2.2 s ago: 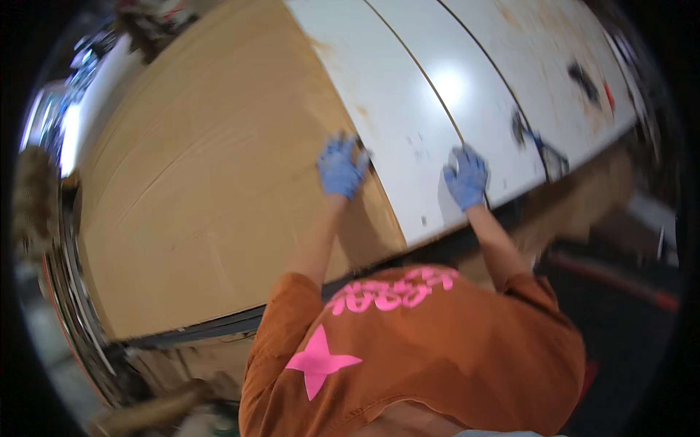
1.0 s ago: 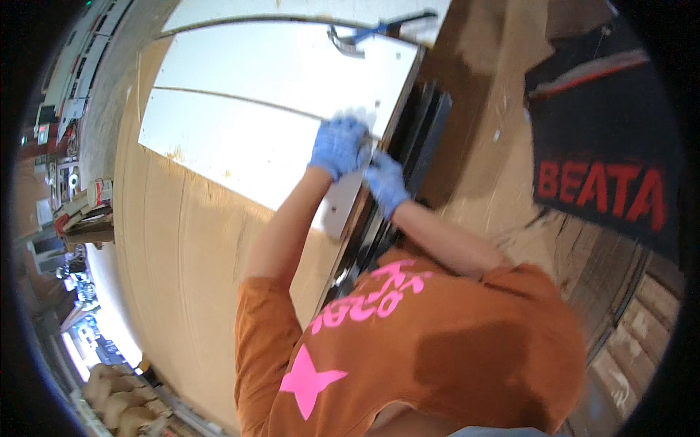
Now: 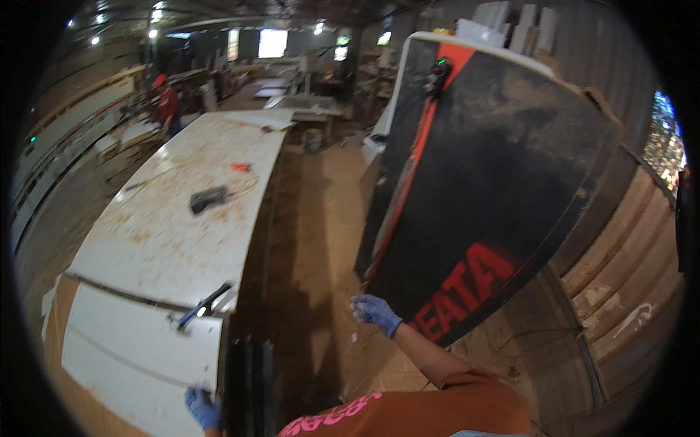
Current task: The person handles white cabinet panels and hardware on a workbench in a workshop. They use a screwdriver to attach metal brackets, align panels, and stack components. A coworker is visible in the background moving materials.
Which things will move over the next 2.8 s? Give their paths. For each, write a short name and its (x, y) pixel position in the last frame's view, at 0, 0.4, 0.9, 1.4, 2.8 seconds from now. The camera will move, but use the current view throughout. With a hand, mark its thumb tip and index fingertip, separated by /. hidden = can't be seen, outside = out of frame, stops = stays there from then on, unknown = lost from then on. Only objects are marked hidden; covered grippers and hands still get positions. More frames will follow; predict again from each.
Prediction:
blue-handled claw hammer: (203, 305) (203, 305) (203, 305) (203, 305) (192, 272)
left hand: (217, 395)/(206, 391) (213, 402)/(201, 394) (222, 410)/(209, 404) (221, 415)/(212, 407) (218, 296)/(201, 302)
right hand: (357, 305)/(352, 299) (398, 255)/(392, 250) (319, 227)/(315, 224) (264, 257)/(259, 258) (262, 225)/(259, 228)

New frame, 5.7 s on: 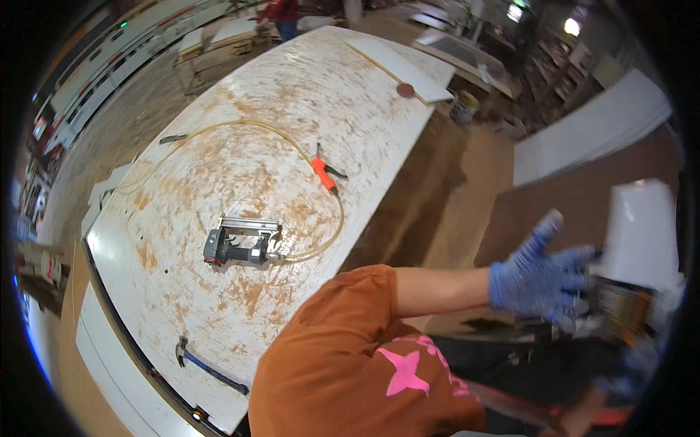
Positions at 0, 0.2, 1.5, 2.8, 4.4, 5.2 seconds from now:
small white cardboard box: hidden (481, 229) (410, 225) hidden hidden hidden
black and yellow screwdriver: hidden hidden (444, 226) hidden hidden (453, 183)
left hand: (541, 207)/(589, 246) (433, 214)/(473, 218) (381, 230)/(401, 228) (490, 300)/(500, 295) (388, 240)/(391, 234) (451, 175)/(454, 178)

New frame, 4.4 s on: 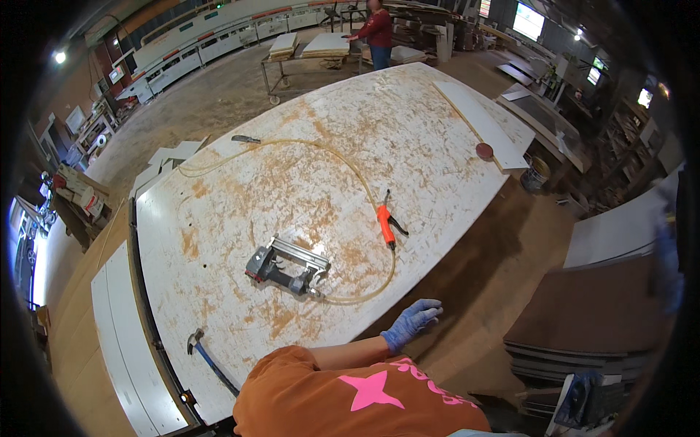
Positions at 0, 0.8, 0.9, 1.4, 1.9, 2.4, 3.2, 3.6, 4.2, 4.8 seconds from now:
black and yellow screwdriver: hidden (512, 266) (518, 257) (542, 220) (563, 195) (550, 158) (523, 117) (493, 102) (447, 72) (402, 57)
left hand: (436, 311)/(440, 305) (513, 258)/(515, 261) (518, 247)/(518, 252) (534, 196)/(533, 197) (553, 179)/(553, 181) (538, 147)/(537, 148) (514, 114)/(511, 115) (483, 99)/(482, 101) (439, 70)/(438, 71) (394, 59)/(393, 61)
right hand: (636, 221)/(637, 196) (510, 273)/(505, 274) (521, 264)/(514, 265) (541, 227)/(538, 229) (569, 201)/(564, 204) (556, 160)/(553, 161) (528, 116)/(525, 117) (497, 101)/(494, 102) (450, 72)/(448, 74) (407, 55)/(404, 57)

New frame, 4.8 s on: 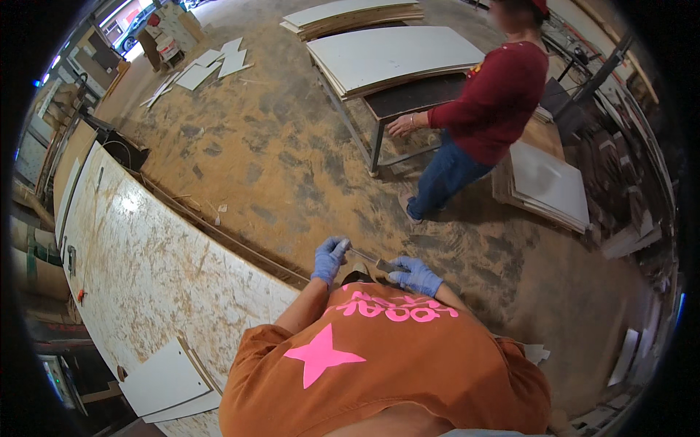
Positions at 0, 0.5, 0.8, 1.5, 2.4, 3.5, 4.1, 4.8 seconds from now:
black and yellow screwdriver: (381, 263) (354, 106) (385, 91) (379, 101) (358, 124) (382, 314) outside outside
left hand: (346, 242)/(347, 242) (321, 154)/(317, 152) (310, 132)/(305, 134) (332, 78)/(328, 82) (334, 50)/(329, 47) (422, 228)/(426, 236) (361, 427)/(358, 431) outside
right hand: (391, 276)/(388, 266) (357, 114)/(361, 109) (374, 98)/(377, 96) (366, 104)/(370, 105) (347, 119)/(353, 125) (373, 297)/(373, 304) (308, 435)/(312, 436) outside

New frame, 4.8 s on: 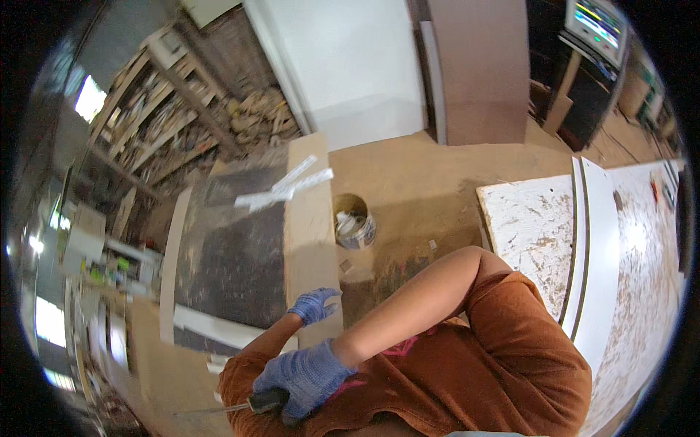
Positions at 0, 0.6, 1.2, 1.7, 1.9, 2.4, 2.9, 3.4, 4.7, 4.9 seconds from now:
black and yellow screwdriver: (252, 404) (465, 118) (505, 49) (589, 110) (601, 107) (633, 133) (658, 145) (668, 162) (674, 168) (674, 168)
left hand: (340, 305)/(340, 292) (377, 162)/(378, 158) (468, 125)/(469, 126) (545, 131)/(548, 133) (560, 131)/(561, 133) (615, 131)/(617, 135) (641, 146)/(642, 149) (655, 150)/(655, 153) (670, 178)/(669, 181) (670, 177)/(669, 180)
right hand: (296, 421)/(272, 407) (339, 127)/(330, 130) (492, 69)/(487, 72) (582, 123)/(581, 129) (597, 120)/(594, 124) (631, 143)/(629, 147) (654, 152)/(655, 156) (665, 167)/(667, 173) stops

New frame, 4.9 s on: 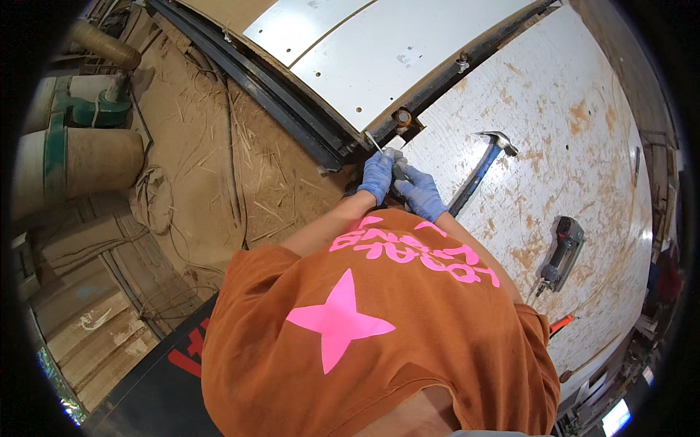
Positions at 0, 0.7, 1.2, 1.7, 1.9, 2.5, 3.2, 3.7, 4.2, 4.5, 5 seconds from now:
black and yellow screwdriver: (394, 165) (391, 161) (391, 158) (375, 139) (374, 137) (509, 178) (561, 177) stops
wide white cabinet panel: (402, 46) (402, 46) (402, 46) (391, 24) (377, 16) (389, 13) (406, 38) (413, 70) (424, 43) (425, 37) (438, 37)
left hand: (389, 148)/(400, 154) (387, 147)/(398, 156) (383, 142)/(395, 146) (369, 120)/(382, 129) (369, 120)/(380, 124) (327, 79)/(325, 88) (304, 127)/(292, 128) (334, 143)/(323, 128) (363, 127)/(357, 117) (354, 119)/(350, 112) (361, 138)/(357, 130)
right hand: (396, 184)/(399, 164) (395, 177)/(393, 163) (391, 174)/(396, 156) (380, 158)/(384, 132) (381, 154)/(383, 130) (504, 190)/(517, 180) (435, 128)/(448, 115) (403, 147)/(407, 132) (383, 142)/(387, 138) (382, 141)/(386, 138) (379, 149)/(386, 146)

